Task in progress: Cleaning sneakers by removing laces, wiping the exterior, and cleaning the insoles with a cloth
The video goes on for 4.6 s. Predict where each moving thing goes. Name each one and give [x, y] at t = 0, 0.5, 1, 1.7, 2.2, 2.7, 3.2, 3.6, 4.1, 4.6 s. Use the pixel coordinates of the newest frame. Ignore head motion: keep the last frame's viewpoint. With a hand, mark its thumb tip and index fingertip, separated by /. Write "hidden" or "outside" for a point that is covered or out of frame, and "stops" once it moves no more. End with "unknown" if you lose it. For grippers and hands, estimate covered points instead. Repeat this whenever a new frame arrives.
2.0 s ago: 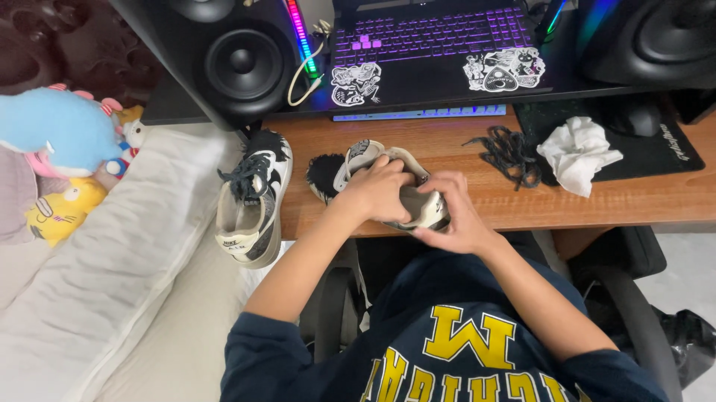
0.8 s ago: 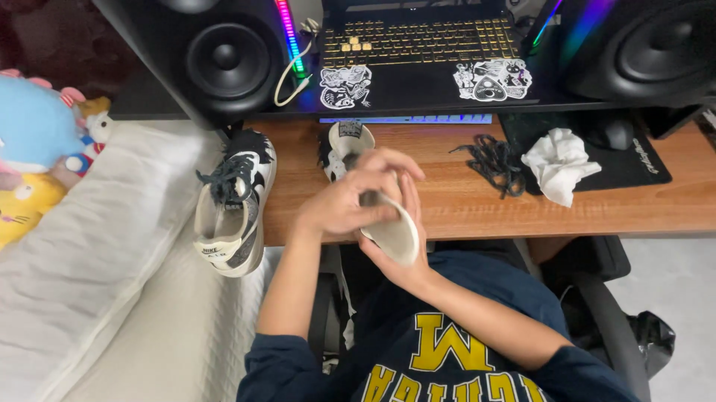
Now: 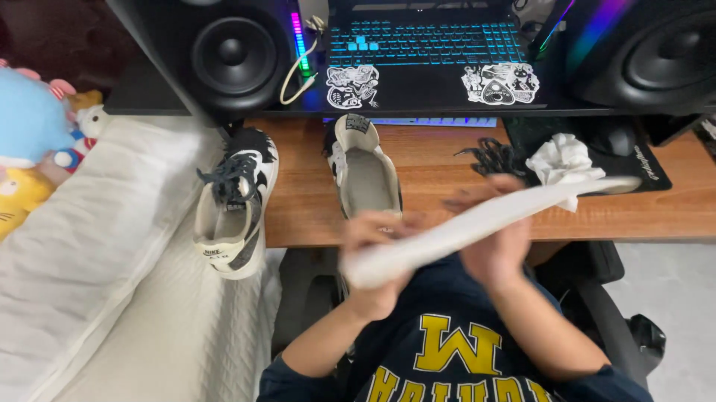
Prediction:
off-white insole: [487, 221] [463, 225] [447, 231] [458, 241] [425, 243] [443, 256] [419, 246] [445, 261] [421, 247] [445, 246]
crumpled white cloth: [563, 164] [563, 164] [550, 158] [460, 195] [424, 232] [468, 195] [420, 224] [474, 189] [428, 210] [491, 176]
left hand: [400, 274]/[374, 225] [456, 238]/[469, 184] [418, 203]/[483, 196] [441, 239]/[466, 217] [375, 207]/[393, 158] [437, 233]/[448, 191] [379, 215]/[411, 167] [439, 231]/[459, 189] [387, 205]/[416, 176] [442, 231]/[466, 187]
right hand: [507, 203]/[497, 181] [477, 213]/[494, 203] [535, 176]/[541, 154] [453, 227]/[458, 204] [408, 273]/[405, 238] [451, 203]/[454, 189] [406, 266]/[405, 241] [460, 201]/[466, 193] [412, 230]/[412, 226] [483, 183]/[485, 181]

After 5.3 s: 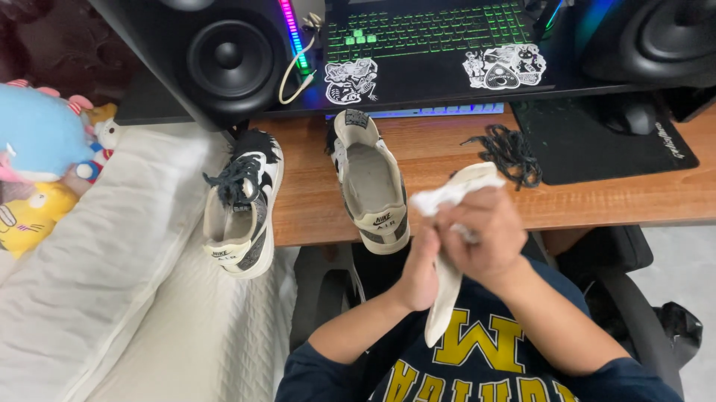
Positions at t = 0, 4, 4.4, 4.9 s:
off-white insole: [452, 255] [450, 223] [474, 240] [448, 267]
crumpled white cloth: [451, 202] [507, 200] [506, 206] [457, 184]
left hand: [428, 230]/[458, 213] [318, 340]/[338, 361] [473, 284]/[490, 211] [411, 233]/[466, 208]
right hand: [443, 228]/[446, 222] [500, 204]/[500, 186] [494, 223]/[493, 191] [442, 210]/[451, 196]

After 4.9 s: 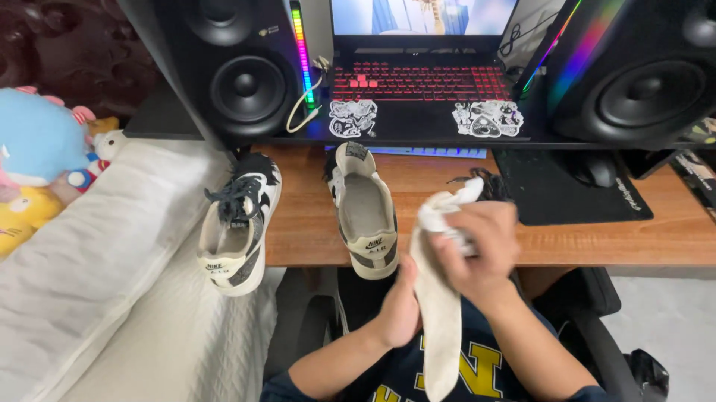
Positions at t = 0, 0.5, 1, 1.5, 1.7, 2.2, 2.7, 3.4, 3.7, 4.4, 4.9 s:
off-white insole: [437, 290] [424, 286] [406, 284] [409, 266] [413, 270] [422, 264] [441, 275] [444, 271] [461, 272] [424, 254] [454, 262]
crumpled white cloth: [450, 212] [433, 236] [401, 251] [436, 216] [409, 242] [445, 216] [460, 227] [434, 247] [468, 238] [438, 226] [488, 203]
left hand: [404, 255]/[455, 237] [393, 257]/[434, 236] [357, 262]/[407, 223] [389, 249]/[395, 205] [385, 248]/[397, 208] [422, 269]/[429, 216] [437, 270]/[446, 227] [417, 274]/[433, 228] [465, 299]/[465, 235] [418, 261]/[413, 209] [446, 273]/[452, 224]
right hand: [435, 235]/[443, 223] [426, 253]/[428, 242] [401, 276]/[391, 259] [425, 235]/[431, 223] [402, 260]/[404, 250] [437, 228]/[448, 226] [455, 228]/[460, 230] [428, 258]/[429, 254] [471, 236]/[470, 240] [432, 235]/[438, 226] [479, 204]/[480, 209]

